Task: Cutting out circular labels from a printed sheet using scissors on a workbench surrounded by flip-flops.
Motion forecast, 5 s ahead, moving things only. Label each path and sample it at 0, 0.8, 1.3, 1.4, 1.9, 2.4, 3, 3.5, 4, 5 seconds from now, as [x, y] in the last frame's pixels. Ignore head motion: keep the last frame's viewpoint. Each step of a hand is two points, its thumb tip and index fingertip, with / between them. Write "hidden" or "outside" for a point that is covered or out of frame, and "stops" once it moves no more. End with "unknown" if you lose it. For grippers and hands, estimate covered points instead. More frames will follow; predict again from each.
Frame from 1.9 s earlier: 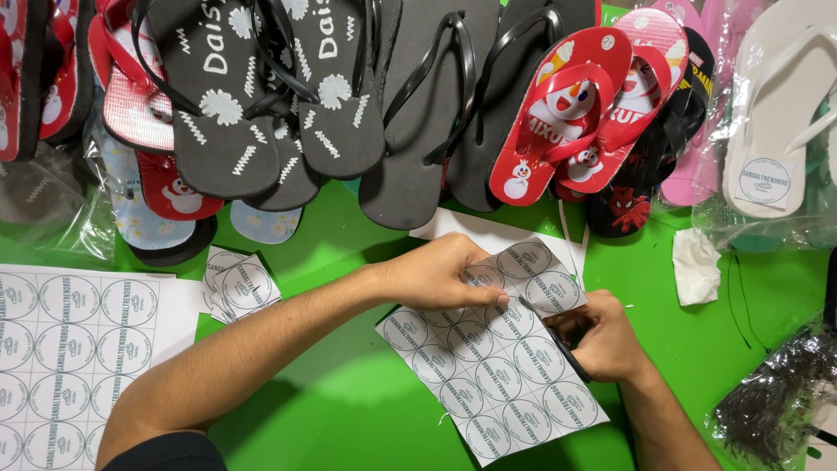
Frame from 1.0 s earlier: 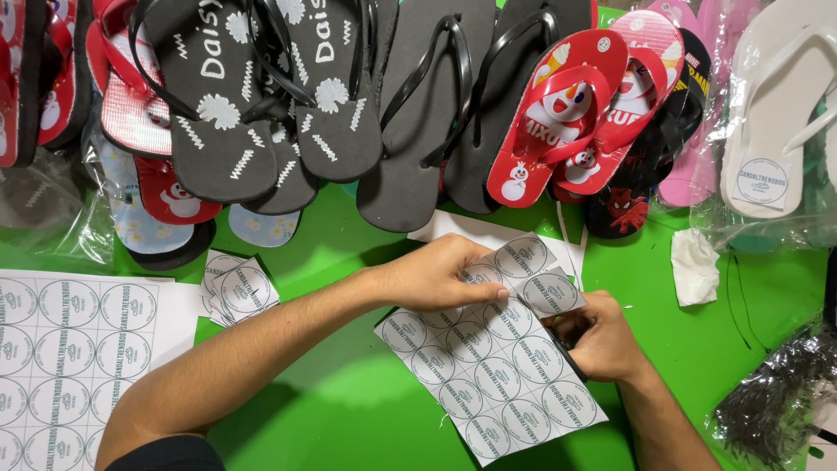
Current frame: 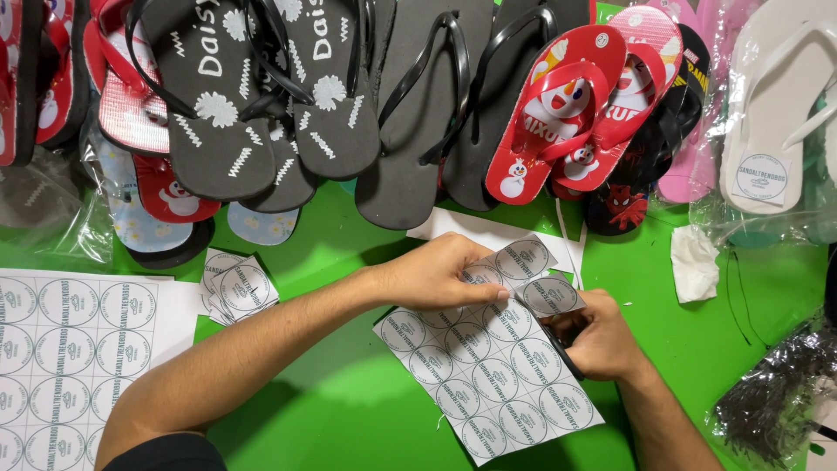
square label with round logo: hidden hidden hidden hidden [545, 312] [520, 267] hidden hidden hidden hidden
square label with round logo: hidden hidden hidden hidden hidden hidden [517, 263] [530, 260] [535, 271] [533, 271]
left hand: [504, 292]/[498, 295] [503, 291]/[496, 296] [503, 293]/[495, 299] [502, 292]/[494, 298] [500, 290]/[489, 296] [499, 302]/[478, 308] [494, 298]/[480, 301] [510, 296]/[512, 289] [512, 301]/[489, 305] [511, 301]/[468, 296]
right hand: [521, 352]/[533, 326] [522, 351]/[533, 326] [524, 348]/[535, 326] [524, 349]/[536, 326] [520, 347]/[523, 314] [543, 379]/[534, 285] [549, 378]/[534, 303] [524, 361]/[527, 315] [520, 352]/[522, 317] [518, 346]/[522, 314]

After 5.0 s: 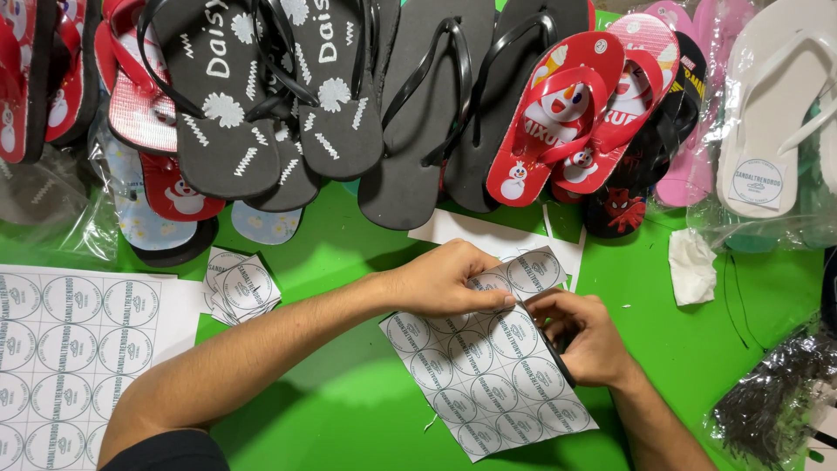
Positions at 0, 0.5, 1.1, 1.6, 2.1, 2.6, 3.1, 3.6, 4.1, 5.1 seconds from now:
left hand: [513, 301]/[470, 296] [513, 302]/[471, 297] [513, 301]/[469, 294] [512, 302]/[472, 297] [512, 306]/[471, 300] [514, 308]/[474, 302] [513, 308]/[473, 301] [512, 293]/[485, 305] [514, 300]/[474, 305] [514, 299]/[473, 302]

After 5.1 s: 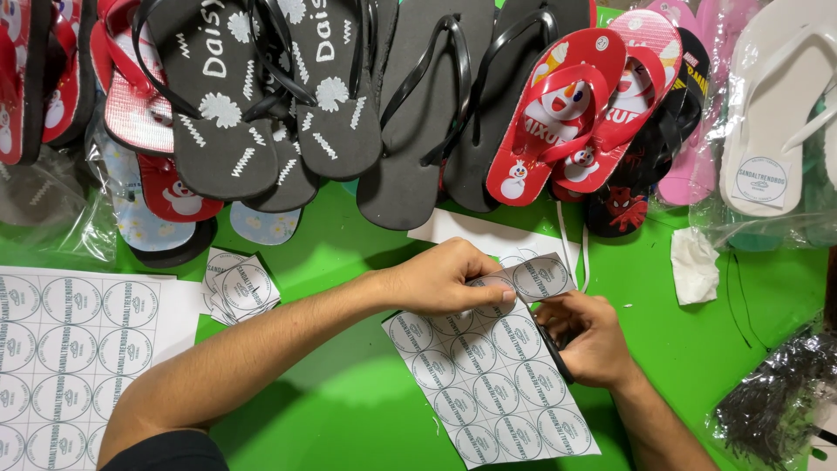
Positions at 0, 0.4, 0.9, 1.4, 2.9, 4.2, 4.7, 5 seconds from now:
left hand: [513, 298]/[472, 302] [511, 288]/[477, 301] [511, 291]/[485, 306] [511, 291]/[485, 306] [511, 289]/[490, 304] [514, 295]/[476, 303] [514, 294]/[486, 307] [512, 294]/[470, 297]

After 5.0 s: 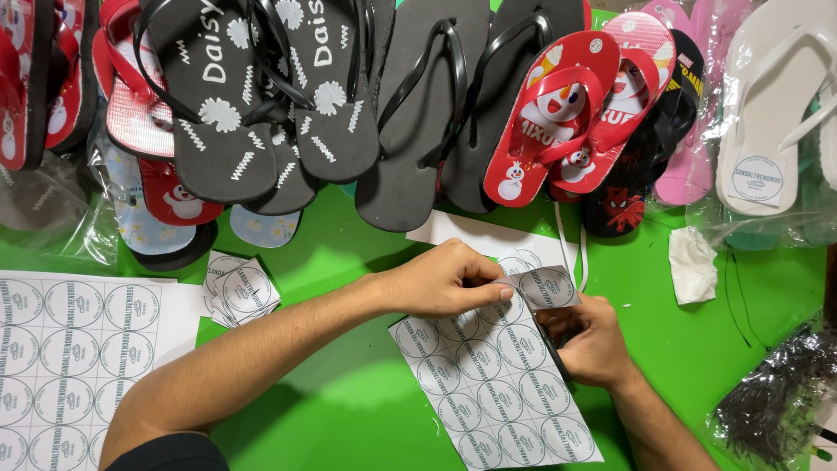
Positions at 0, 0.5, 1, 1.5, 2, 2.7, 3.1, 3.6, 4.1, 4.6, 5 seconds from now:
printed label sheet: [494, 382] [496, 391] [496, 390] [497, 384] [498, 391] [499, 387] [500, 389] [502, 391] [501, 390] [496, 390] [467, 391]
square label with round logo: [547, 288] [546, 292] [546, 294] [550, 292] [551, 296] [550, 296] [554, 297] [553, 300] [552, 307] [543, 311] [534, 271]
left hand: [510, 294]/[467, 297] [511, 294]/[491, 308] [511, 296]/[494, 307] [512, 292]/[499, 305] [512, 295]/[502, 306] [509, 294]/[497, 305] [508, 289]/[506, 298] [508, 292]/[499, 304] [507, 291]/[499, 304] [505, 294]/[498, 309] [496, 306]/[487, 321]
right hand: [520, 344]/[538, 326] [521, 345]/[534, 323] [517, 344]/[531, 326] [518, 345]/[531, 321] [518, 345]/[530, 323] [516, 343]/[531, 322] [520, 338]/[539, 327] [517, 347]/[529, 321] [517, 343]/[534, 326] [528, 334]/[523, 297] [526, 372]/[543, 318]

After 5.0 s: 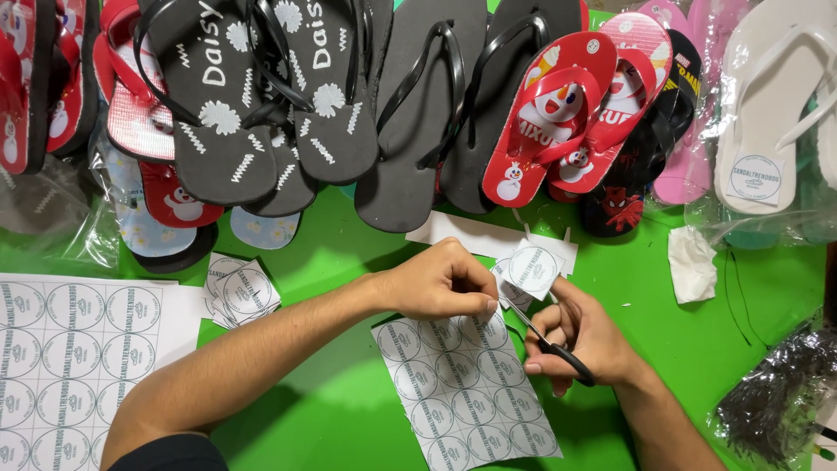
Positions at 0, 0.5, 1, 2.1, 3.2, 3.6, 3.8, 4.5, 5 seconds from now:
printed label sheet: [466, 390] [467, 381] [488, 331] [546, 229] [506, 236] [476, 222] [474, 216] [495, 213] [493, 224]
black-handled scissors: [549, 347] [566, 337] [590, 317] [649, 283] [586, 313] [571, 339] [552, 339] [543, 331] [540, 333]
square label with round logo: [531, 270] [519, 296] [519, 296] [519, 296] [519, 296] [519, 296] [519, 296] hidden hidden
left hand: [495, 306]/[485, 321] [500, 293]/[487, 307] [476, 234]/[533, 283] [486, 291]/[514, 277] [506, 294]/[495, 334] [498, 272]/[499, 315] [500, 271]/[503, 310] [525, 279]/[537, 262] [532, 287]/[497, 331]
right hand: [525, 371]/[541, 317] [540, 359]/[542, 256] [559, 330]/[589, 258] [629, 258]/[668, 230] [548, 306]/[597, 265] [534, 336]/[570, 282] [518, 349]/[546, 291] [515, 348]/[535, 288] [511, 344]/[534, 309]

